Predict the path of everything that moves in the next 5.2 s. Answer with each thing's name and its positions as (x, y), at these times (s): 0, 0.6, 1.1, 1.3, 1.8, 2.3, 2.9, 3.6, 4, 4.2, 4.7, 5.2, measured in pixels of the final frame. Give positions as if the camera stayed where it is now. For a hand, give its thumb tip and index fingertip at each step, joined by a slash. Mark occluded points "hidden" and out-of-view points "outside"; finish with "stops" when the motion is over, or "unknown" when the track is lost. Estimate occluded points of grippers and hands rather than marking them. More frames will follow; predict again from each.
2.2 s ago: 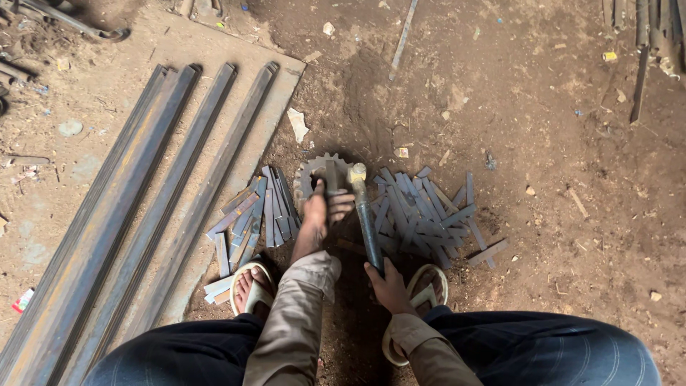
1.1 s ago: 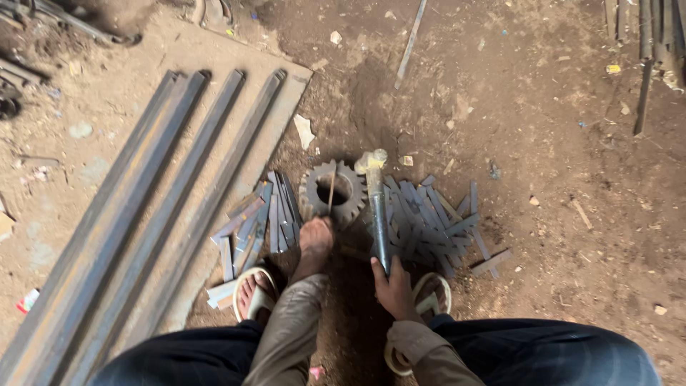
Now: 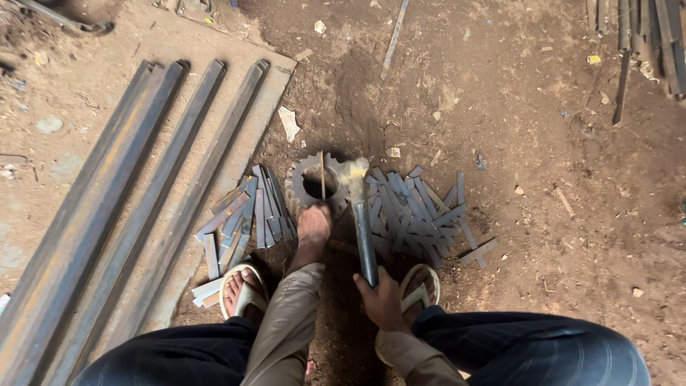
ball-peen hammer: (361, 218) (370, 218) (357, 219) (359, 221) (363, 220) (361, 221) (356, 217) (361, 202) (406, 176) (438, 180) (362, 215) (355, 221)
short flat metal strip: (323, 178) (323, 184) (326, 184) (328, 185) (318, 183) (321, 185) (316, 182) (314, 183) (315, 185) (315, 187) (310, 192) (309, 193)
left hand: (324, 204)/(321, 217) (322, 206)/(317, 217) (327, 208)/(332, 217) (327, 209)/(331, 214) (333, 179)/(345, 188) (313, 209)/(298, 214) (313, 213)/(307, 230) (308, 217)/(305, 224) (307, 214)/(303, 225) (308, 214)/(303, 228) (296, 218)/(291, 227) (301, 209)/(307, 215)
right hand: (355, 274)/(364, 279) (364, 268)/(372, 269) (359, 274)/(369, 279) (358, 275)/(368, 278) (360, 270)/(367, 278) (356, 274)/(364, 280) (354, 266)/(365, 260) (343, 258)/(352, 256) (374, 241)/(375, 236) (372, 234)/(381, 222) (360, 261)/(367, 261) (353, 269)/(361, 274)

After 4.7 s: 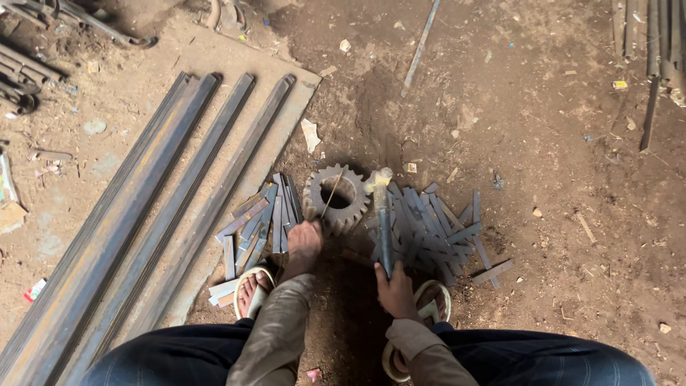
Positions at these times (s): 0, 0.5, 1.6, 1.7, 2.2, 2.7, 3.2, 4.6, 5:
ball-peen hammer: (383, 220) (375, 226) (365, 220) (364, 224) (382, 229) (377, 234) (380, 231) (386, 230) (395, 230)
short flat metal strip: (332, 194) (331, 195) (317, 189) (318, 190) (338, 190) (337, 194) (345, 194) (344, 183) (345, 186)
left hand: (317, 219)/(312, 227) (323, 210)/(328, 217) (314, 211)/(305, 222) (312, 212)/(305, 218) (328, 208)/(321, 205) (324, 199)/(337, 208) (340, 185)/(352, 194) (332, 209)/(329, 221) (334, 218)/(331, 222)
right hand: (378, 265)/(385, 266) (371, 273)/(378, 278) (369, 268)/(370, 266) (367, 268)/(369, 261) (384, 283)/(389, 276) (375, 286)/(382, 281) (380, 288)/(387, 279) (382, 286)/(387, 287) (384, 280)/(393, 267)

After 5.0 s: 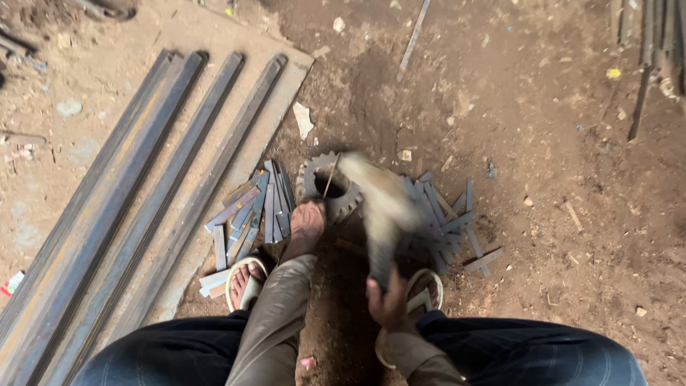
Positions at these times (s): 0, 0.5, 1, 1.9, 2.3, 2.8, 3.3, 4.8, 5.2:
ball-peen hammer: (382, 225) (427, 172) (374, 209) (355, 216) (345, 210) (345, 196) (375, 215) stops
left hand: (319, 210)/(316, 215) (316, 207)/(311, 210) (316, 209)/(311, 210) (324, 203)/(313, 214) (323, 207)/(318, 211) (321, 208)/(317, 216) (318, 193)/(316, 194) (326, 185)/(327, 195) (327, 202)/(315, 209)
right hand: (370, 275)/(379, 262) (387, 245)/(389, 234) (369, 263)/(377, 264) (360, 274)/(368, 261) (349, 265)/(354, 256) (351, 244)/(360, 241) (376, 266)/(384, 259) (368, 266)/(372, 261) (366, 267)/(372, 259)

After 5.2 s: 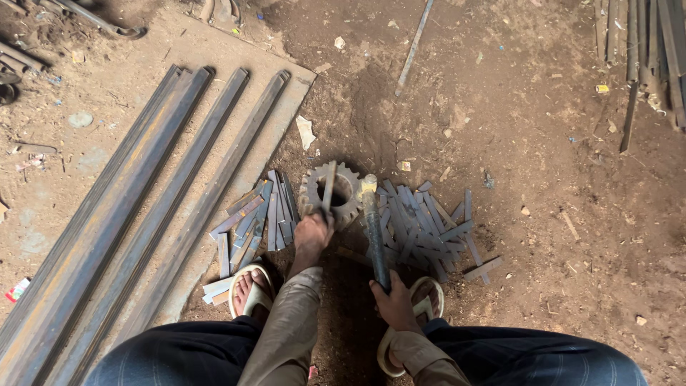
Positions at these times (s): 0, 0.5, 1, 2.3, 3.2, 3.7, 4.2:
ball-peen hammer: (374, 231) (369, 227) (355, 221) (373, 229) (372, 227) (371, 222) (354, 225)
short flat metal strip: (328, 188) (325, 186) (324, 187) (318, 190) (327, 182) (335, 180) (331, 203)
left hand: (330, 216)/(318, 223) (324, 209)/(321, 221) (323, 212)/(316, 226) (319, 207)/(321, 214) (332, 180)/(342, 189) (325, 206)/(321, 215) (326, 217)/(323, 225)
right hand: (371, 281)/(376, 273) (367, 281)/(374, 265) (364, 274)/(370, 257) (375, 283)/(393, 266) (375, 282)/(394, 266) (370, 280)/(374, 286) (360, 280)/(368, 286)

